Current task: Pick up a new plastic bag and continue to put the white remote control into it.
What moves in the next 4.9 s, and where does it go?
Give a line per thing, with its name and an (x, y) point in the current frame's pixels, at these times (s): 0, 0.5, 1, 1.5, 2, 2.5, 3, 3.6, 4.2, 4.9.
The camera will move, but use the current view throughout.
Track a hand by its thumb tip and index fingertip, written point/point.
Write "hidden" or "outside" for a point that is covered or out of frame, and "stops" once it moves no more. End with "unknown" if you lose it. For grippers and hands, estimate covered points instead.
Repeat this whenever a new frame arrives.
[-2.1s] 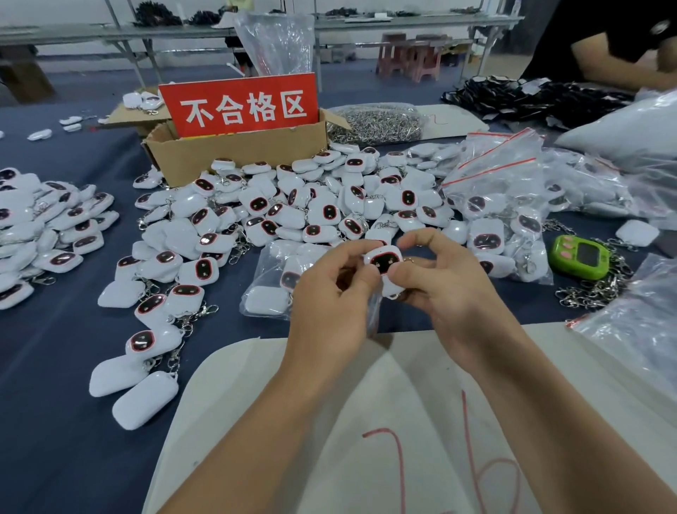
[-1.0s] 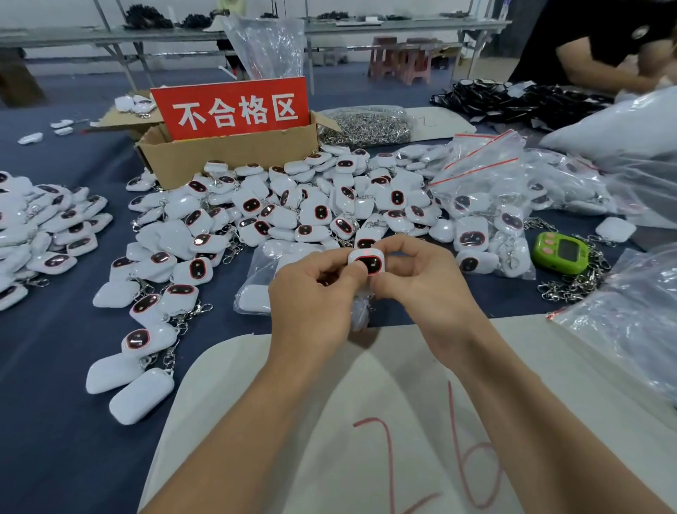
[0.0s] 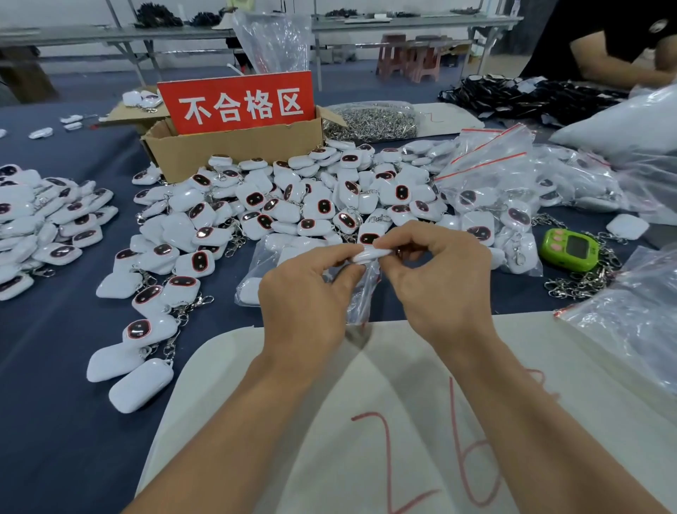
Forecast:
clear zip plastic bag: (271, 269) (271, 269) (295, 264) (277, 261) (324, 282) (345, 287) (291, 274) (247, 294) stops
white keychain remote control: (370, 254) (375, 258) (394, 248) (361, 272) (326, 297) stops
white keychain remote control: (371, 233) (371, 233) (371, 233) (371, 233) (371, 233) (387, 253) (419, 266) (371, 250) (365, 250) (365, 253)
left hand: (358, 262)/(360, 241) (352, 251)/(362, 238) (384, 281)/(362, 286) (347, 264)/(363, 264) (261, 223)/(280, 222) (296, 254)/(326, 233) (341, 291)/(346, 294) (366, 255)/(358, 215) (356, 244)/(362, 219) (360, 241)/(378, 234)
right hand: (383, 256)/(375, 248) (387, 239)/(372, 260) (401, 237)/(406, 259) (353, 278)/(336, 298) (407, 253)/(396, 265) (395, 263)/(372, 241) (425, 277)/(396, 244) (376, 236)/(373, 235) (370, 248)/(362, 252) (371, 248)/(362, 250)

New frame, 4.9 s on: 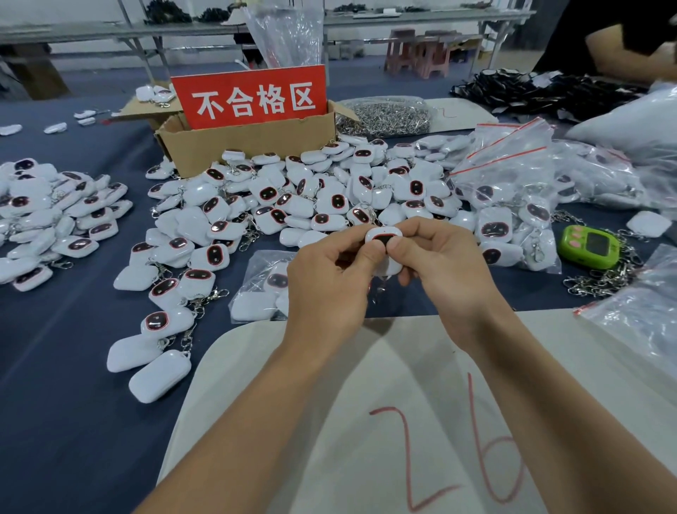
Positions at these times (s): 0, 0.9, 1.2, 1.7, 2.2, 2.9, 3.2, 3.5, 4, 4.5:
clear zip plastic bag: (267, 287) (267, 287) (267, 287) (267, 287) (276, 280) (336, 280) (326, 280) (326, 280) (280, 278) (293, 277)
white keychain remote control: (384, 247) (386, 239) (393, 247) (392, 250) (407, 246) (357, 290) (357, 290) (357, 290) hidden hidden
left hand: (379, 235)/(399, 227) (380, 235)/(390, 228) (379, 257)/(384, 233) (400, 257)/(392, 233) (353, 263)/(348, 223) (273, 225)/(281, 195) (245, 237)/(246, 212) (333, 228)/(341, 215) (370, 272)/(381, 216) (395, 294)/(381, 300)
right hand: (389, 242)/(380, 245) (385, 248)/(388, 235) (410, 252)/(398, 237) (400, 245)/(385, 243) (414, 239)/(418, 250) (387, 256)/(385, 270) (425, 243)/(402, 221) (396, 240)/(379, 207) (382, 303)/(380, 317) (402, 245)/(394, 201)

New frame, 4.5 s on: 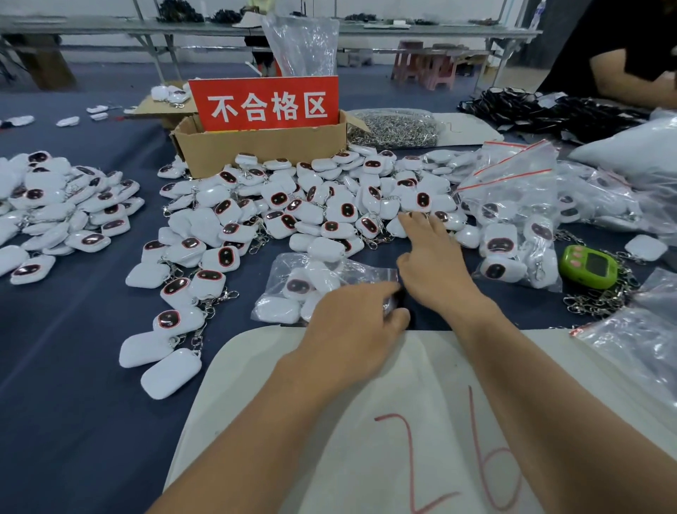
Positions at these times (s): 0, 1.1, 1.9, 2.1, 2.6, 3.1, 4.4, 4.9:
clear zip plastic bag: (312, 286) (359, 292) (359, 292) (359, 292) (359, 292) (359, 292) (296, 280) (308, 282)
white keychain remote control: (420, 220) (457, 256) (415, 261) (414, 265) (406, 259) (400, 267) hidden hidden
left hand: (402, 305)/(388, 310) (278, 253)/(296, 251) (336, 253)/(361, 240) (333, 250)/(358, 237) (340, 253)/(362, 240) (384, 271)/(393, 253) (382, 271)/(378, 286) (401, 300)/(389, 305)
right hand: (408, 256)/(402, 213) (440, 260)/(442, 258) (412, 254)/(394, 264) (406, 266)/(393, 273) (394, 275)/(383, 267) (401, 267)/(410, 259) (384, 287)/(376, 297) (438, 257)/(429, 209)

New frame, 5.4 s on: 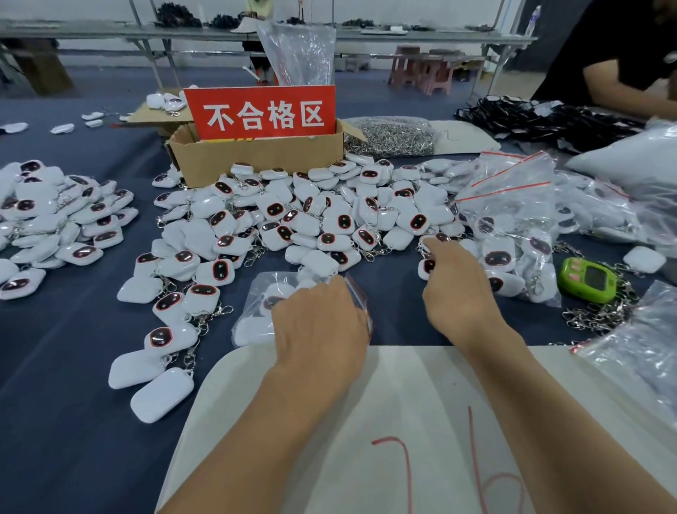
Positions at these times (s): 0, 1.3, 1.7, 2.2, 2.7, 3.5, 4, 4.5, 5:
clear zip plastic bag: (277, 302) (284, 309) (284, 309) (284, 309) (284, 309) (284, 309) (288, 304) (289, 303) (304, 300)
white keychain remote control: (428, 268) (400, 279) (401, 278) (398, 276) (400, 270) (393, 274) (410, 289) hidden hidden
left hand: (348, 294)/(341, 297) (386, 270)/(399, 252) (391, 272)/(399, 256) (393, 268)/(394, 258) (387, 273)/(393, 259) (397, 271)/(398, 270) (376, 300)/(381, 246) (366, 285)/(377, 228) (387, 310)/(396, 308)
right hand: (445, 280)/(425, 258) (399, 274)/(387, 276) (402, 268)/(385, 269) (395, 299)/(380, 283) (402, 277)/(407, 267) (407, 268)/(400, 279) (415, 283)/(416, 285) (394, 322)/(361, 316) (415, 264)/(433, 226)

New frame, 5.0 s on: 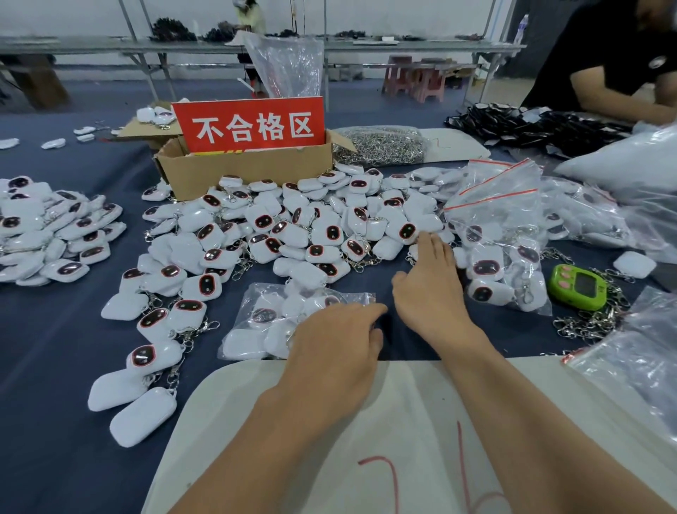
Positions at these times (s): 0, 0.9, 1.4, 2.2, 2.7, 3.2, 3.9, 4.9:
clear zip plastic bag: (286, 316) (279, 324) (261, 326) stops
white keychain remote control: (421, 250) (404, 294) (395, 290) (380, 305) (385, 297) (381, 301) (394, 289) (346, 352)
left hand: (374, 323)/(383, 321) (375, 318)/(385, 312) (376, 296)/(379, 301) (372, 290)/(377, 301) (373, 287)/(377, 291) (370, 296)/(371, 289) (372, 295)/(353, 267) (229, 267)/(244, 241)
right hand: (404, 274)/(421, 235) (402, 297)/(403, 291) (392, 295)/(386, 279) (382, 306)/(368, 292) (376, 311)/(368, 299) (392, 300)/(383, 288) (400, 285)/(399, 295) (412, 281)/(398, 264)

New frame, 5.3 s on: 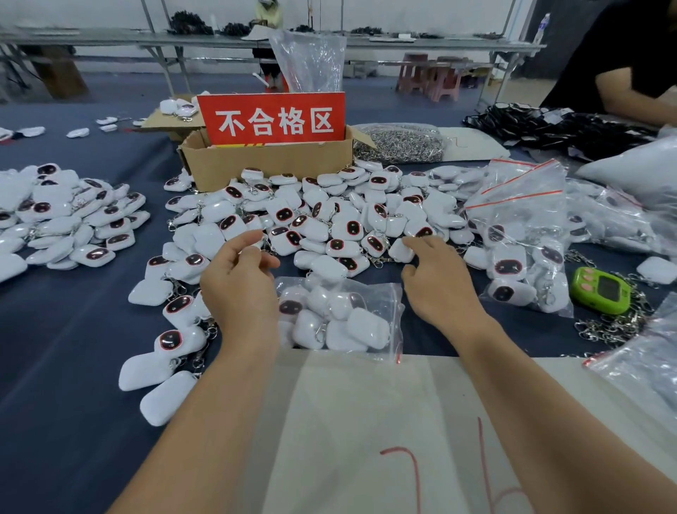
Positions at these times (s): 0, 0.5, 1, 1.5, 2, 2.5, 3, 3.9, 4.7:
white keychain remote control: (402, 250) (429, 291) (439, 296) (433, 312) (453, 285) (405, 288) (404, 294) (406, 287) (425, 294)
left hand: (252, 258)/(263, 233) (328, 267)/(352, 260) (352, 291)/(368, 294) (299, 298)/(319, 284) (379, 287)/(386, 271) (397, 281)/(409, 258) (396, 285)/(413, 269) (391, 292)/(395, 263) (413, 301)/(389, 298)
right hand: (411, 267)/(407, 243) (441, 303)/(428, 282) (450, 293)/(438, 288) (414, 311)/(431, 301) (442, 278)/(440, 255) (406, 290)/(406, 278) (405, 296)/(398, 287) (420, 292)/(413, 281) (434, 281)/(428, 290)

